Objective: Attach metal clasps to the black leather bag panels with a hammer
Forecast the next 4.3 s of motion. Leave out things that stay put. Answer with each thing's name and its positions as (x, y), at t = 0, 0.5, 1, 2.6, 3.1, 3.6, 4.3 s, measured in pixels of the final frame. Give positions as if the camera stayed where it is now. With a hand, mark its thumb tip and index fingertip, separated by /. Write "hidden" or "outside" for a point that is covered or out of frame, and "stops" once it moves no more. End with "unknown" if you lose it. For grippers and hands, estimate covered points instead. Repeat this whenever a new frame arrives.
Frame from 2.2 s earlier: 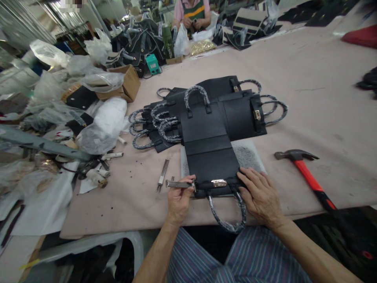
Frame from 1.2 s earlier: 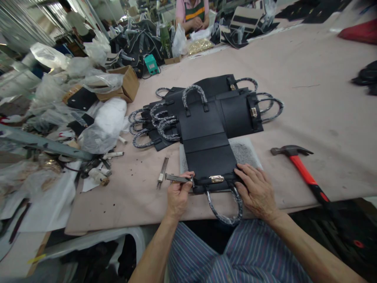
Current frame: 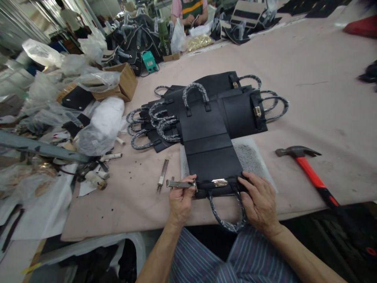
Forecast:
claw hammer with red and black handle: (313, 177) (313, 177) (313, 177) (315, 188) (282, 188) (309, 187) (330, 186)
two-pronged metal punch with crossbar: (181, 185) (183, 182) (185, 179) (198, 187) (198, 186) (198, 189) (200, 186)
left hand: (193, 186)/(194, 183) (194, 185)/(195, 183) (195, 183)/(196, 180) (199, 187)/(202, 179) (200, 188)/(203, 183) (200, 188)/(203, 185) (199, 187)/(203, 180)
right hand: (244, 192)/(238, 180) (245, 192)/(239, 179) (244, 192)/(239, 179) (302, 176)/(310, 180) (277, 201)/(275, 205) unknown

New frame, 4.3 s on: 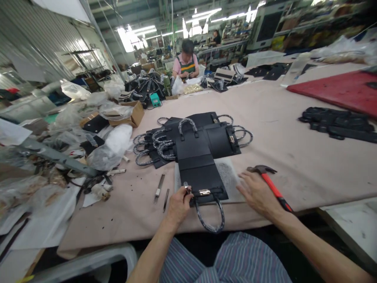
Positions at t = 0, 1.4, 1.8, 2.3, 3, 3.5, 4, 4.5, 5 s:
two-pronged metal punch with crossbar: (187, 188) (147, 185) stops
flat metal punch with tape band: (159, 187) (159, 187) (159, 187) (159, 187) (159, 187) (160, 186) (182, 184) (188, 188) (189, 188)
left hand: (189, 194)/(192, 189) (194, 199)/(198, 198) (192, 201)/(194, 204) (189, 206)/(199, 201) (159, 196)/(161, 193) (163, 191)/(160, 191) (190, 186)/(186, 184) (194, 189)/(194, 188) (196, 190)/(197, 189)
right hand: (240, 186)/(238, 180) (217, 192)/(214, 194) (218, 193)/(216, 196) (227, 199)/(217, 200) (226, 201)/(216, 187) (234, 204)/(217, 184) (232, 200)/(218, 186) stops

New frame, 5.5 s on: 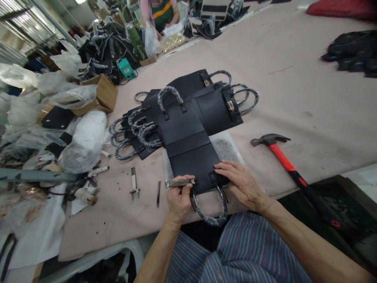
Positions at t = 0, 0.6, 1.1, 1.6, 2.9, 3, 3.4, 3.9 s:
right hand: (231, 184)/(215, 173) (231, 183)/(215, 172) (231, 205)/(229, 202) (212, 199)/(214, 200) (210, 195)/(211, 197) (209, 193)/(211, 196) (208, 191)/(209, 193) (220, 197)/(220, 197)

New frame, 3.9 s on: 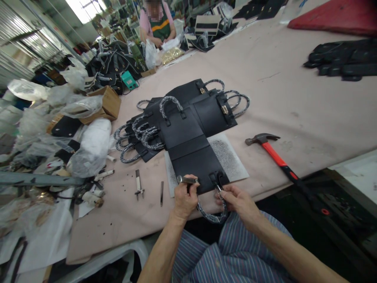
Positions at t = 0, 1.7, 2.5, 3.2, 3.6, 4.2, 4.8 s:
claw hammer with red and black handle: (279, 161) (247, 189) (273, 163) stops
flat metal punch with tape band: (187, 180) (196, 180) (194, 181) (186, 186) (182, 183) (190, 183) (191, 181)
right hand: (218, 191)/(220, 192) (249, 206)/(266, 204) (223, 174)/(216, 168) stops

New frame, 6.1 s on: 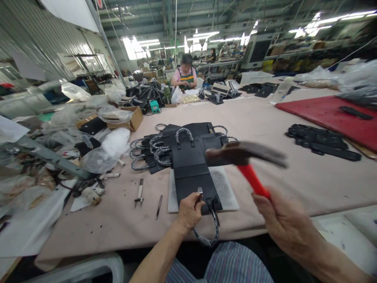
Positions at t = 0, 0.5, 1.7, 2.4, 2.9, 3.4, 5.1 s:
claw hammer with red and black handle: (258, 187) (236, 206) (263, 198) (263, 198) (263, 198) (263, 198) (267, 200)
flat metal punch with tape band: (200, 194) (201, 197) (195, 181) (152, 187) stops
thin dark metal punch rod: (159, 207) (159, 207) (159, 207) (159, 207) (162, 198) (191, 192) (197, 198)
left hand: (200, 202)/(203, 201) (201, 203)/(203, 202) (198, 189)/(198, 190) (157, 195)/(155, 195) (165, 194)/(163, 199) (196, 192)/(193, 191) (199, 199)/(202, 200)
right hand: (252, 200)/(255, 207) (245, 214)/(257, 222) (210, 206)/(207, 193) (207, 203)/(205, 192) (208, 203)/(205, 191) (208, 203)/(205, 190) (256, 190)/(261, 198)

